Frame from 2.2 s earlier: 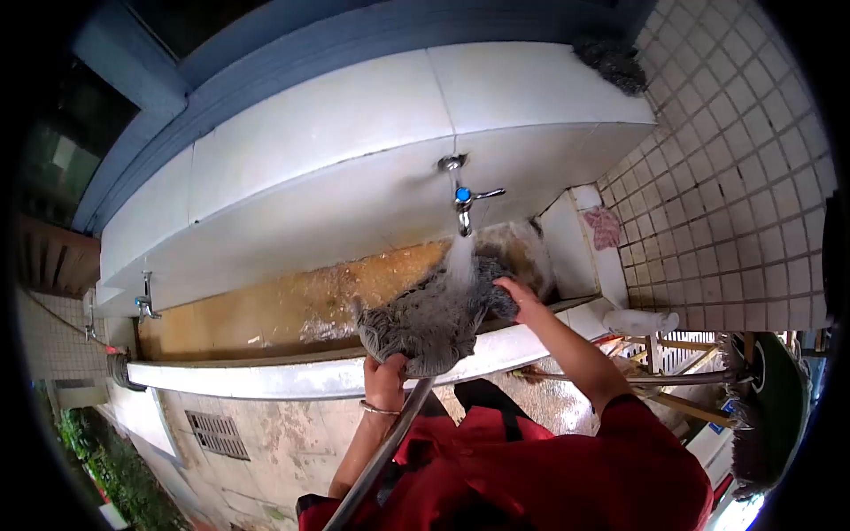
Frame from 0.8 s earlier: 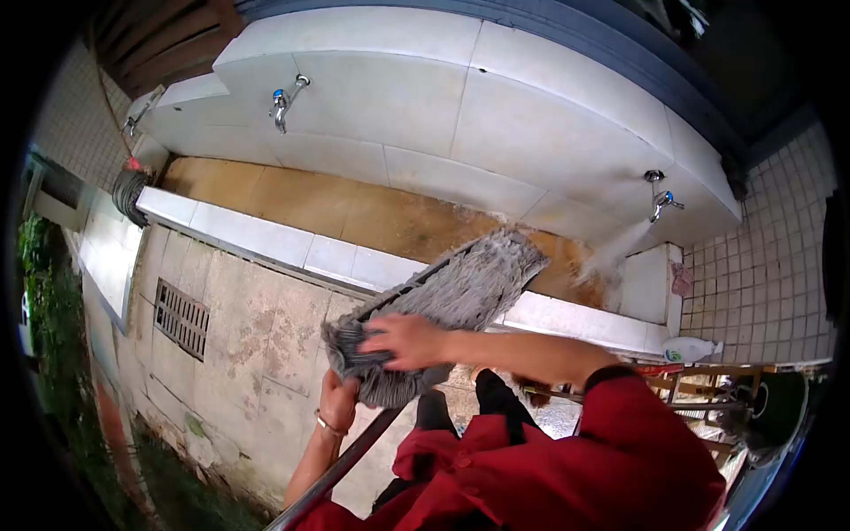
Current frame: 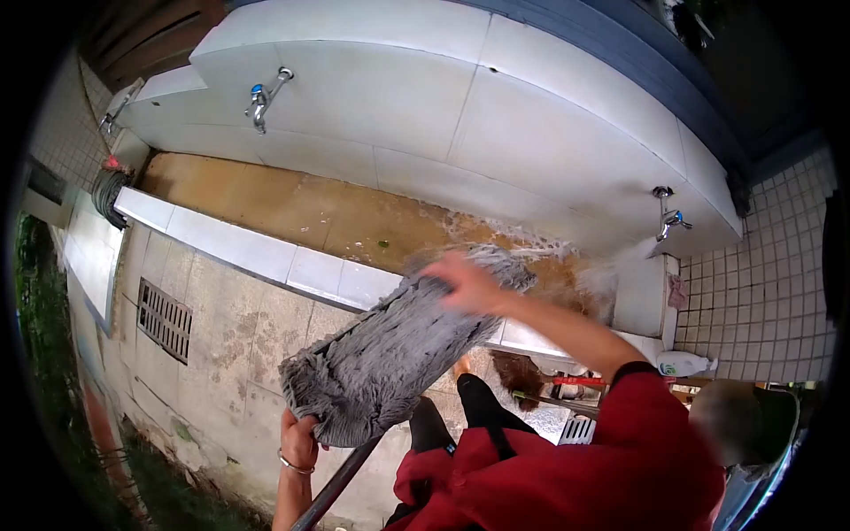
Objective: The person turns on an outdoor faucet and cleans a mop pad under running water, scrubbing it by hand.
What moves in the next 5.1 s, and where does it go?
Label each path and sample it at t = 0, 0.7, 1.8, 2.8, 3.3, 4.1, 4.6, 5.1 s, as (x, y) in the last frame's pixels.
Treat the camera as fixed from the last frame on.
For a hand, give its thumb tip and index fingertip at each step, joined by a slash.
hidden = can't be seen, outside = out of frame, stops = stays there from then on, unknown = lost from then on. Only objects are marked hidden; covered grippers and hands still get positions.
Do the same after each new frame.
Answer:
gray flat mop with metal handle: (396, 342) (396, 343) (390, 346) (395, 351) (383, 371) (377, 375) (391, 356) (393, 353)
gray steel wool scrubber: (425, 269) (480, 254) (333, 425) (338, 429) (405, 350) (378, 331) (316, 380) (354, 425)
left hand: (314, 420)/(319, 401) (316, 415)/(316, 392) (317, 415)/(317, 393) (332, 429)/(321, 398) (344, 450)/(330, 411) (341, 449)/(314, 400) (337, 445)/(316, 408) (332, 449)/(315, 410)
right hand: (442, 304)/(428, 275) (483, 270)/(471, 246) (378, 420)/(349, 404) (373, 438)/(365, 425) (412, 380)/(399, 363) (384, 366)/(370, 346) (349, 388)/(341, 368) (394, 393)/(386, 374)

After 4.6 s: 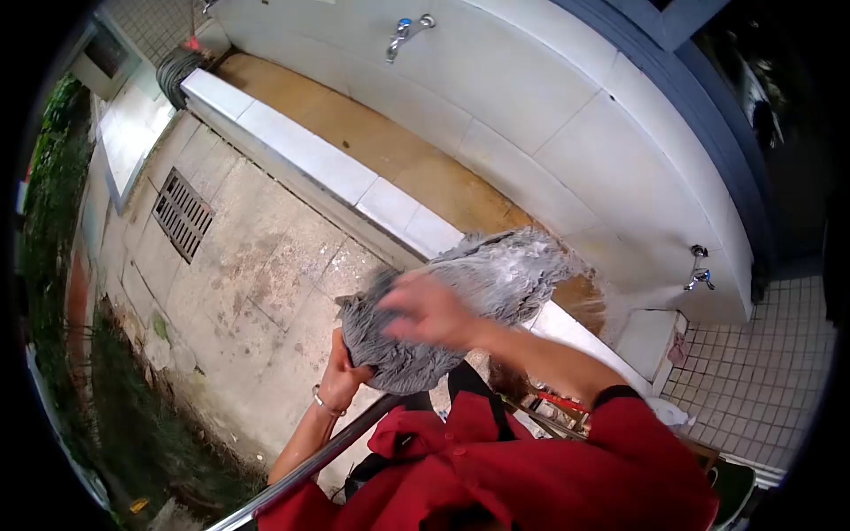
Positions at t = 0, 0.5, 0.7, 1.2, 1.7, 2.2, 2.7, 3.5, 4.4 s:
gray steel wool scrubber: (382, 299) (395, 357) (539, 279) (532, 295) (497, 307) (473, 310) (539, 279) (462, 287) (405, 290)
left hand: (370, 372)/(362, 329) (365, 375)/(361, 331) (365, 371)/(359, 331) (364, 371)/(358, 335) (372, 375)/(373, 341) (364, 380)/(363, 340) (366, 388)/(363, 346) stops
right hand: (415, 315)/(412, 294) (446, 336)/(442, 317) (523, 300)/(525, 285) (511, 326)/(512, 309) (507, 331)/(508, 307) (516, 314)/(511, 298) (537, 299)/(538, 286) (479, 325)/(469, 297) (457, 271)/(450, 252)

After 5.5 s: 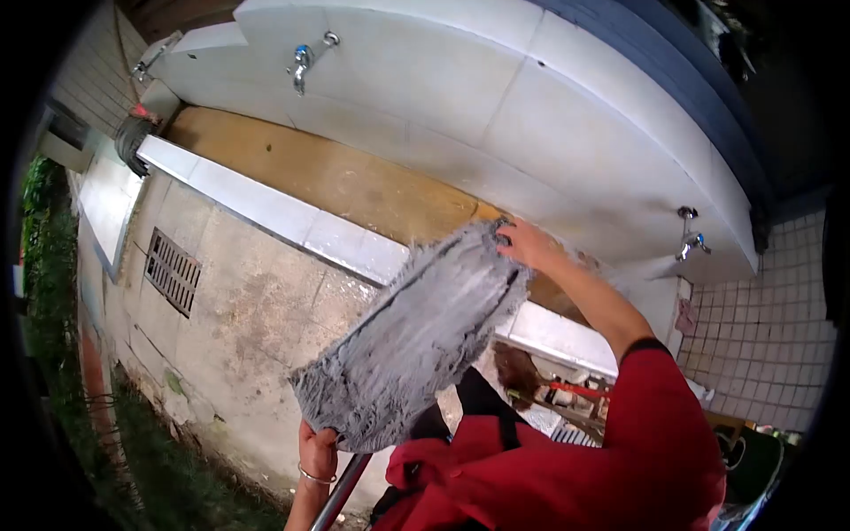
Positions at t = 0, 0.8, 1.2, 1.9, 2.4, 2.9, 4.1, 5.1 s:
gray flat mop with metal handle: (409, 335) (420, 331) (423, 328) (424, 330) (413, 337) (401, 348) (402, 341) (429, 320)
gray steel wool scrubber: (501, 236) (377, 383) (386, 388) (529, 278) (513, 253) (377, 329) (461, 237) (531, 234)
left hand: (335, 438)/(326, 399) (332, 430)/(327, 393) (330, 427)/(324, 392) (330, 427)/(322, 389) (331, 425)/(323, 389) (338, 431)/(328, 391) (328, 428)/(320, 391) (325, 422)/(315, 387)
right hand: (473, 269)/(467, 250) (417, 385)/(405, 366) (432, 404)/(412, 381) (525, 301)/(520, 281) (510, 277)/(510, 256) (395, 358)/(377, 334) (457, 268)/(447, 250) (520, 255)/(522, 238)

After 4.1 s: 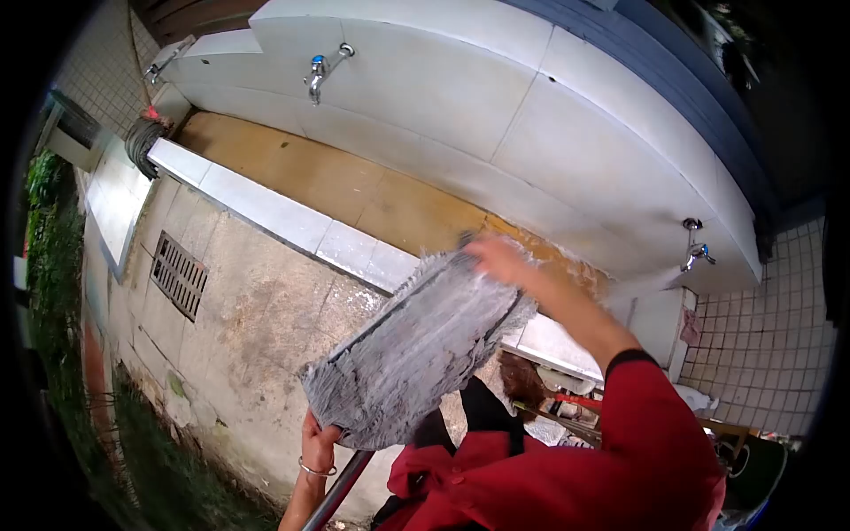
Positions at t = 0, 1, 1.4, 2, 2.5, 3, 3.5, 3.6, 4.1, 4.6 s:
gray flat mop with metal handle: (412, 348) (438, 327) (440, 332) (425, 341) (415, 351) (410, 349) (444, 356) (481, 350) (531, 354) (524, 350)
gray steel wool scrubber: (470, 247) (538, 245) (552, 272) (528, 300) (488, 318) (368, 371) (487, 228) (433, 325) (576, 244) (588, 230)
left hand: (337, 432)/(329, 395) (334, 425)/(324, 391) (332, 428)/(327, 394) (337, 426)/(332, 392) (344, 432)/(333, 392) (351, 440)/(340, 398) (379, 451)/(378, 417) (402, 456)/(407, 425) (436, 462)/(437, 442) (420, 470)/(421, 456)
right hand: (466, 278)/(456, 260) (528, 266)/(529, 249) (536, 283)/(537, 268) (517, 327)/(510, 303) (494, 347)/(478, 318) (400, 382)/(379, 364) (501, 264)/(476, 227) (486, 360)/(425, 312) (587, 279)/(566, 250) (582, 240)/(579, 217)

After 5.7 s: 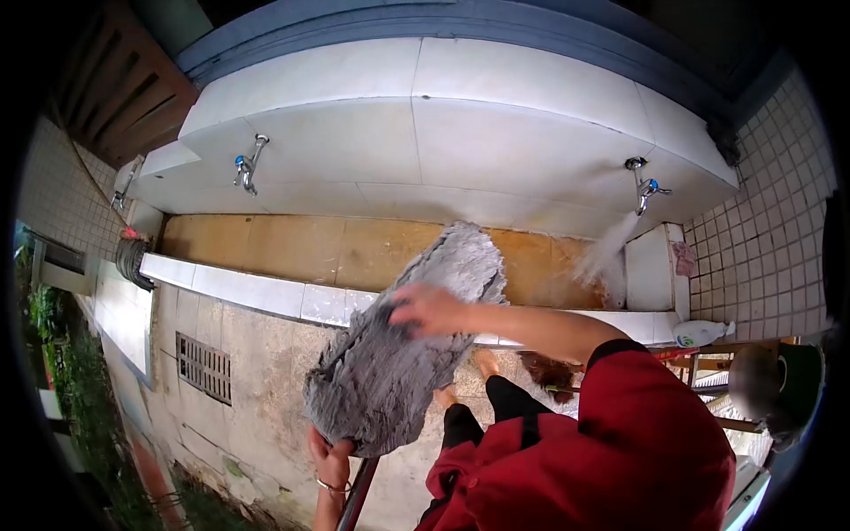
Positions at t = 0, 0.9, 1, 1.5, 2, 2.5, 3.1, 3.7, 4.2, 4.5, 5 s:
gray flat mop with metal handle: (401, 345) (401, 352) (398, 352) (389, 368) (387, 368) (392, 361) (406, 351) (382, 329) (379, 315) (387, 310) (402, 344)
gray steel wool scrubber: (394, 316) (458, 251) (458, 242) (429, 283) (421, 341) (490, 300) (455, 316) (366, 298) (367, 266) (439, 215) (442, 305)
left hand: (347, 445)/(331, 410) (346, 449)/(332, 419) (344, 445)/(332, 418) (346, 443)/(333, 416) (346, 441)/(334, 417) (344, 447)/(316, 421) (374, 454)/(373, 416) (356, 424)/(349, 423) (344, 434)/(338, 424) (340, 436)/(333, 431) (355, 463)/(379, 439)
right hand: (416, 334)/(399, 321) (459, 268)/(448, 253) (460, 262)/(452, 245) (428, 313)/(415, 297) (439, 366)/(421, 348) (491, 318)/(479, 296) (454, 332)/(451, 304) (396, 333)/(369, 315) (392, 284)/(371, 269) (451, 225)/(442, 205) (462, 299)/(450, 278)

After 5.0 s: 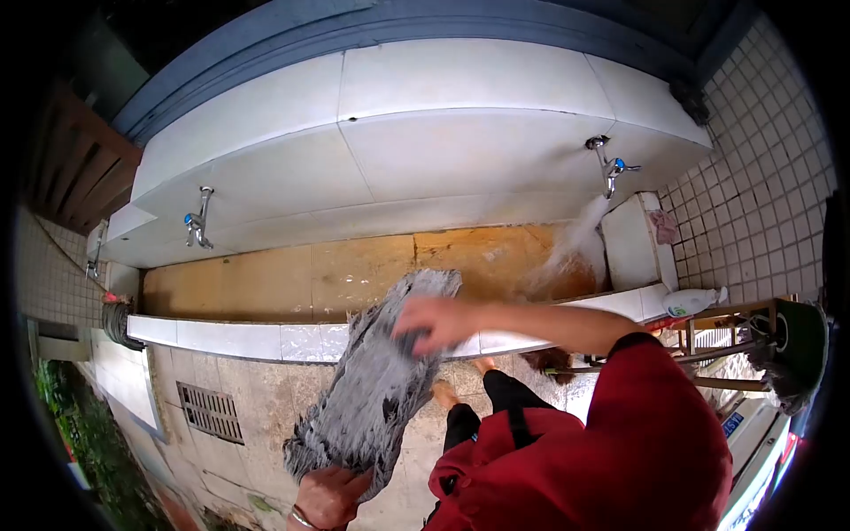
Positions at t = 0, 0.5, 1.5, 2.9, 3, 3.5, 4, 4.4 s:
gray flat mop with metal handle: (375, 382) (379, 379) (387, 373) (372, 372) (368, 385) (373, 384) (380, 373) (393, 371)
gray steel wool scrubber: (409, 335) (439, 296) (442, 298) (364, 435) (364, 356) (376, 296) (468, 264) (576, 248)
left hand: (354, 502)/(370, 478) (356, 501)/(370, 478) (370, 495)/(384, 471) (378, 486)/(388, 468) stops
right hand: (428, 325)/(413, 305) (455, 293)/(448, 276) (449, 314)/(441, 291) (380, 412)/(353, 405) (391, 359)/(369, 348) (390, 304)/(378, 288) (468, 268)/(465, 257) (587, 236)/(574, 233)

